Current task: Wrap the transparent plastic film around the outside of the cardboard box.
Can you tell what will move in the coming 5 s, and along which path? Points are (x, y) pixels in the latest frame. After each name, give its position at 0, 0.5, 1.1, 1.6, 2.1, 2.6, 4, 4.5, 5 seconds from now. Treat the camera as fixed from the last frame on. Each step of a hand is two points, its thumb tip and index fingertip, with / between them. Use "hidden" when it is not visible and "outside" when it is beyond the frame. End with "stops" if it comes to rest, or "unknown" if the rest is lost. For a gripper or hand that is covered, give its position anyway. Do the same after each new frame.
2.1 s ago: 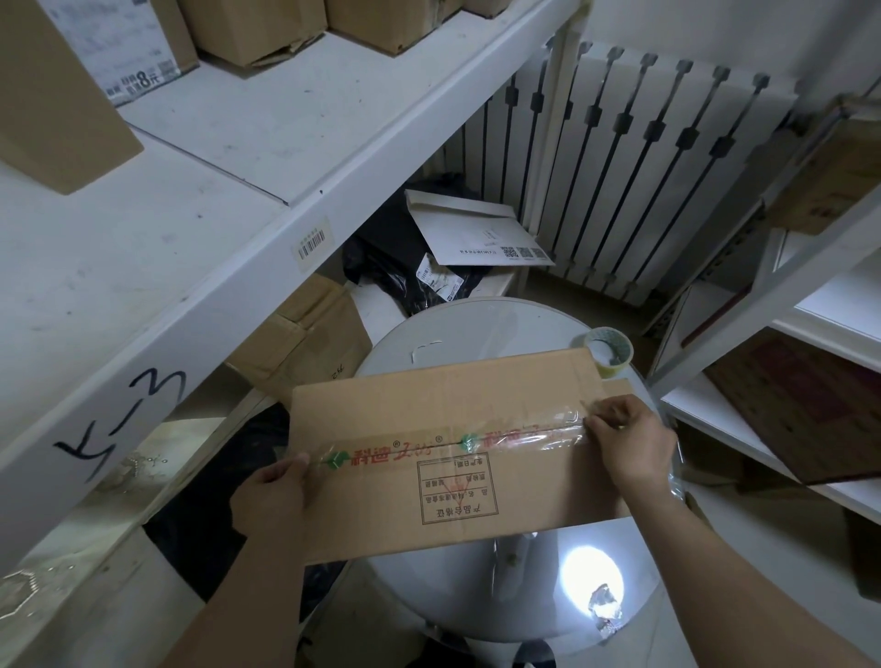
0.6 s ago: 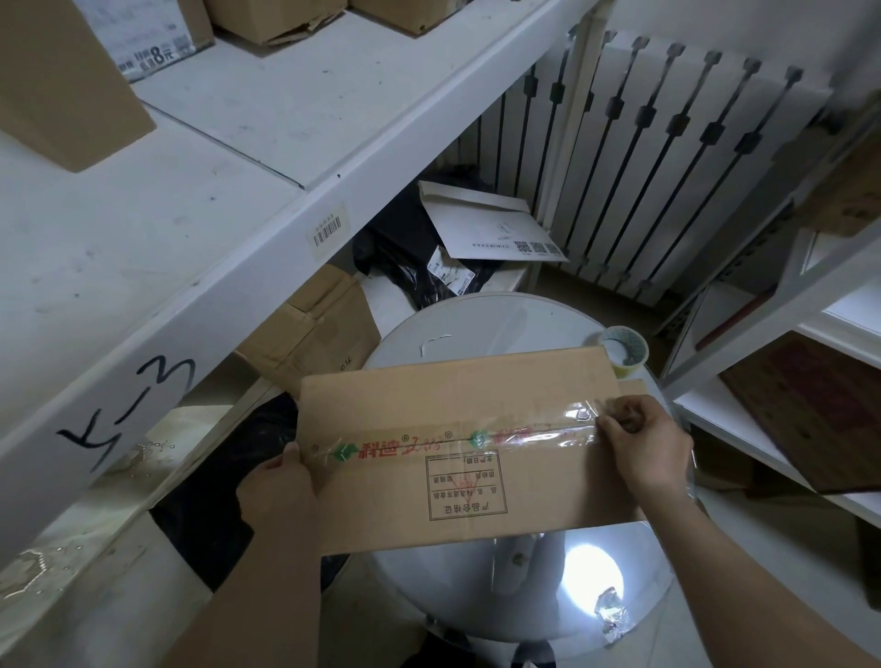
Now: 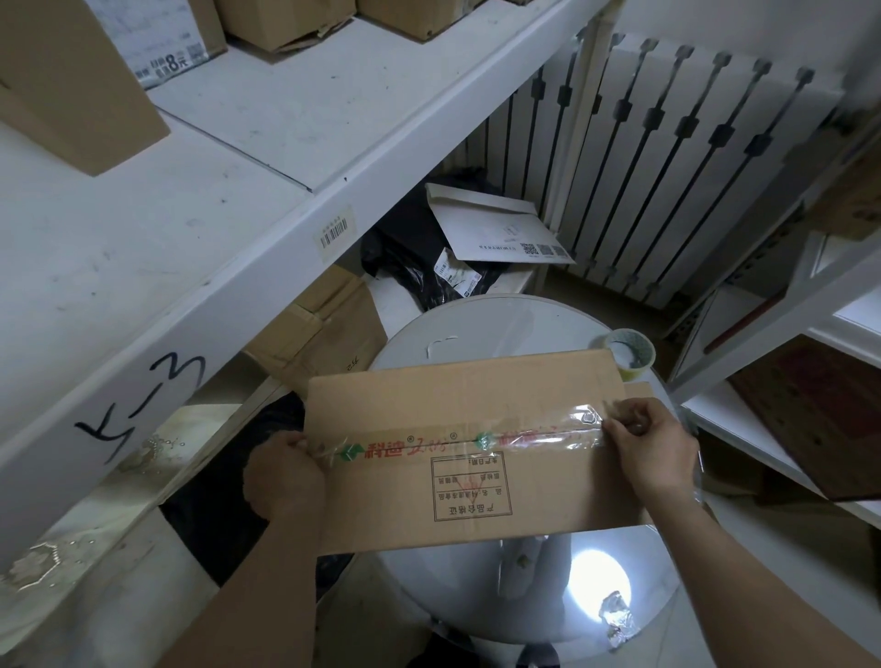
long clear tape strip: (461, 442) (462, 442) (467, 441) (477, 441) stops
left hand: (290, 444)/(298, 442) (328, 440)/(290, 428) (569, 489)/(568, 425) (581, 472)/(573, 427) (603, 471)/(631, 417) (605, 476)/(629, 421) (599, 482)/(598, 419) (695, 492)/(700, 449) (686, 471)/(687, 460)
right hand: (608, 419)/(618, 409) (609, 419)/(625, 401) (635, 412)/(640, 414) (646, 412)/(661, 411) (638, 416)/(653, 418) (627, 416)/(625, 424) (671, 427)/(653, 424) (781, 539)/(762, 536) (744, 509)/(727, 481)

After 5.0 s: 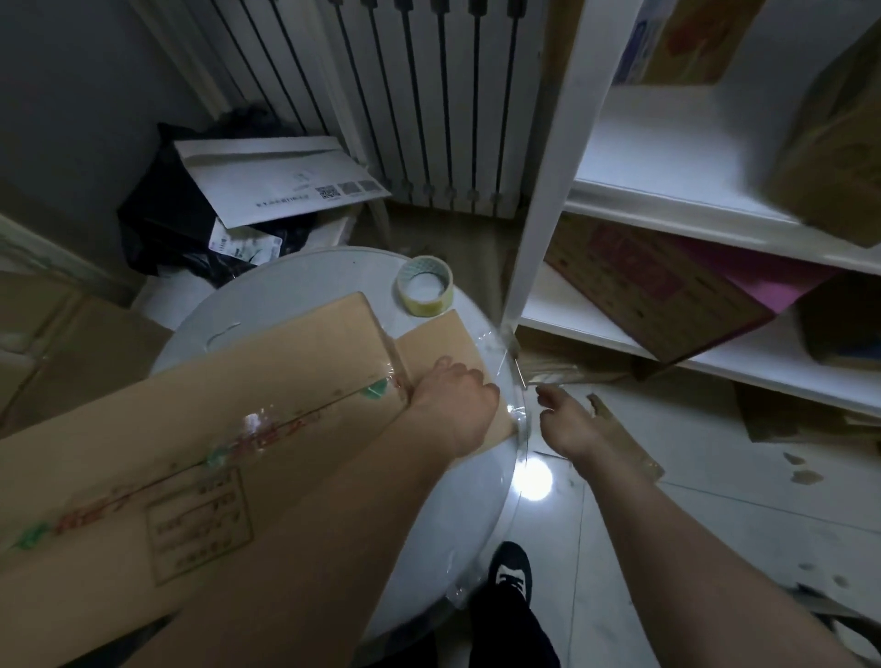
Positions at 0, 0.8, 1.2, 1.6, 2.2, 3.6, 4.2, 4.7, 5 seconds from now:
short clear tape strip: (520, 413) (508, 380) (461, 341) (356, 378) (287, 344) (397, 386) stops
left hand: (470, 405)/(478, 390) (463, 392)/(484, 362) (337, 268)/(393, 310) (231, 260)/(226, 257) (173, 274)/(142, 240) (342, 279)/(332, 292) (347, 282)/(335, 301) stops
right hand: (554, 418)/(543, 391) (532, 357)/(532, 380) (437, 316)/(417, 306) (270, 329)/(235, 265) (342, 435)/(341, 431) (423, 476)/(423, 492) (417, 466)/(422, 492) (423, 470)/(427, 494) (417, 480)/(426, 508)

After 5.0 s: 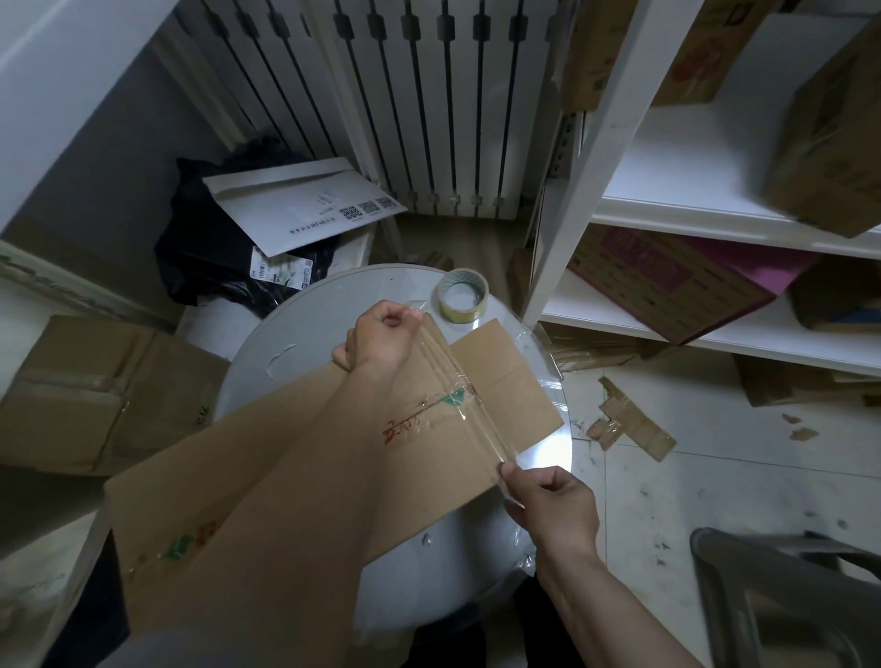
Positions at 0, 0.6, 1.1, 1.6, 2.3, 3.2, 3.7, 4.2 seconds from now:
left hand: (414, 302)/(407, 317) (413, 299)/(409, 314) (414, 301)/(410, 316) (414, 305)/(402, 313) (395, 334)/(406, 324) (447, 328)/(417, 306) (530, 452)/(480, 379) (499, 458)/(471, 393)
right hand: (500, 466)/(512, 488) (501, 469)/(509, 485) (504, 469)/(510, 486) (502, 464)/(508, 486) (501, 464)/(534, 477) (499, 462)/(504, 470) (525, 479)/(514, 475) (518, 439)/(504, 399)

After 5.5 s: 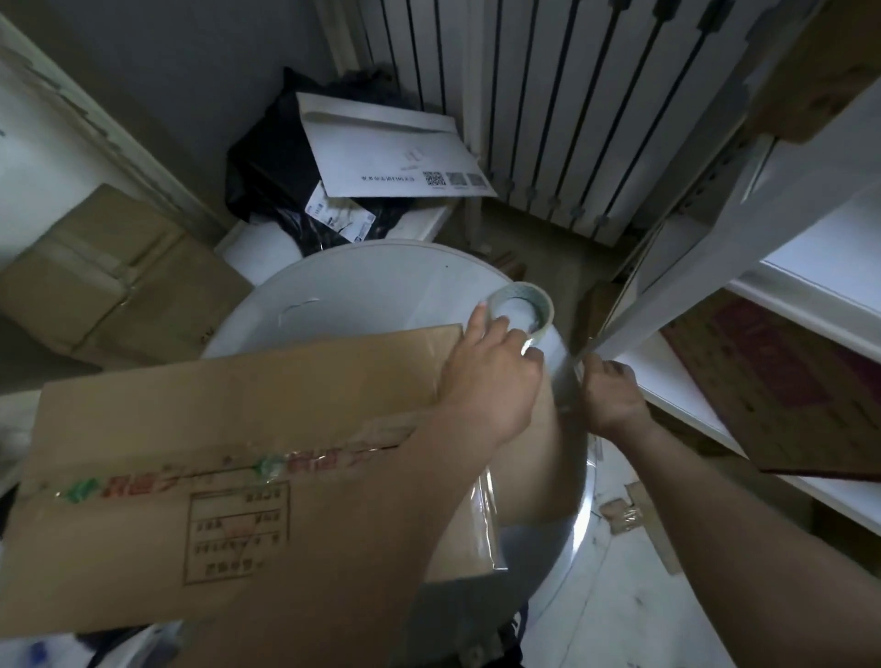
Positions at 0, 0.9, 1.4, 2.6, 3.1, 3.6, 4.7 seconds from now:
short clear tape strip: (585, 413) (573, 385) (511, 263) (185, 413) (209, 470) (133, 564) outside
left hand: (524, 379)/(530, 348) (535, 361)/(543, 311) (441, 278)/(468, 267) (183, 393)/(217, 374) (195, 598)/(229, 565) outside outside
right hand: (575, 402)/(584, 364) (544, 331)/(545, 324) (532, 225)/(535, 170) (191, 388)/(213, 315) (197, 314)/(265, 236) (228, 401)/(256, 360) (32, 357)/(10, 359)

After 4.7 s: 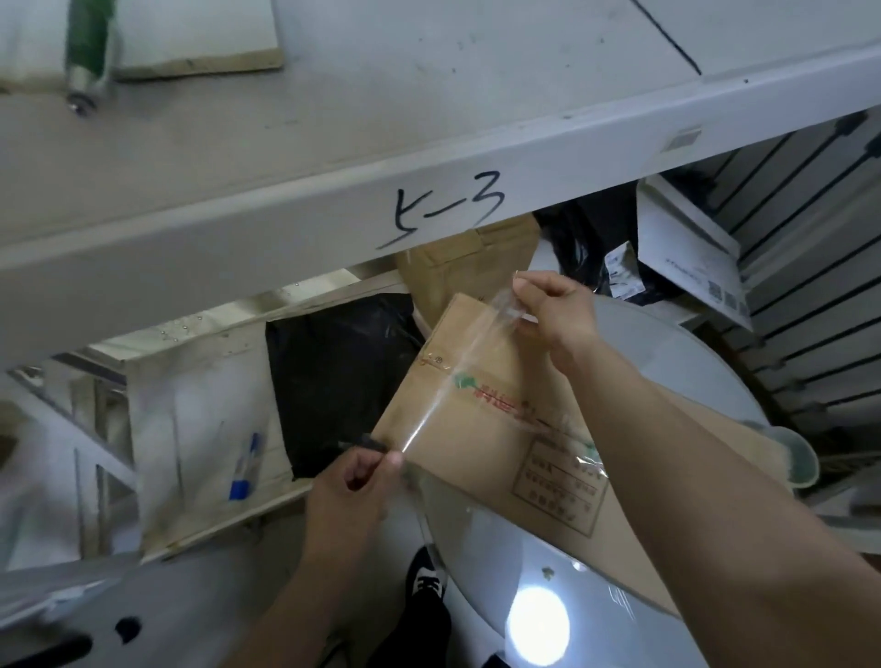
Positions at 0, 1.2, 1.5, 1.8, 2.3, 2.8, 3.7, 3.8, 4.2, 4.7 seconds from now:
long clear tape strip: (564, 437) (564, 437) (564, 437) (564, 437) (564, 437) (564, 437) (564, 437) (564, 437) (564, 437) (609, 460)
short clear tape strip: (454, 375) (420, 367) (419, 368) (417, 371) (418, 371) (418, 372) (427, 362) (427, 362) (427, 362) (438, 369)
left hand: (396, 456)/(399, 472) (380, 445)/(386, 467) (382, 451)/(385, 471) (380, 451)/(384, 476) (382, 454)/(388, 472) (385, 451)/(393, 458) (439, 456)/(424, 402) (442, 457)/(423, 399) (390, 468)/(415, 405) (387, 478)/(410, 410)
right hand: (513, 285)/(511, 280) (467, 281)/(465, 286) (464, 283)/(462, 288) (460, 284)/(460, 291) (467, 285)/(464, 296) (471, 283)/(480, 268) (444, 354)/(442, 307) (455, 330)/(464, 287) (435, 377)/(445, 328) (534, 371)/(551, 331)

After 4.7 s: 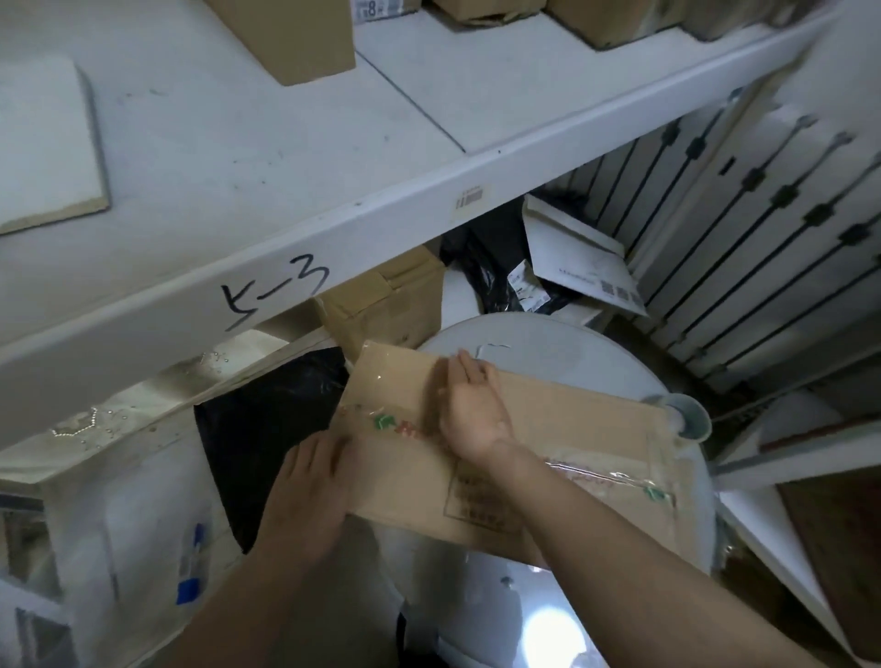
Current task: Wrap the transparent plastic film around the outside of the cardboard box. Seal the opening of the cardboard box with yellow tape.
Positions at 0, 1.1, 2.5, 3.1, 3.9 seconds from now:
brown cardboard box with red and green print: (507, 455) (552, 532) (555, 492) (533, 487) (531, 525)
long clear tape strip: (530, 460) (543, 589) hidden hidden hidden
short clear tape strip: (670, 485) outside hidden hidden hidden
left hand: (328, 530)/(341, 457) (317, 343)/(325, 370) (383, 481)/(374, 473) (533, 539)/(537, 526) outside
right hand: (445, 395)/(455, 356) outside/(828, 527) outside outside/(855, 650) (820, 637)/(782, 604)

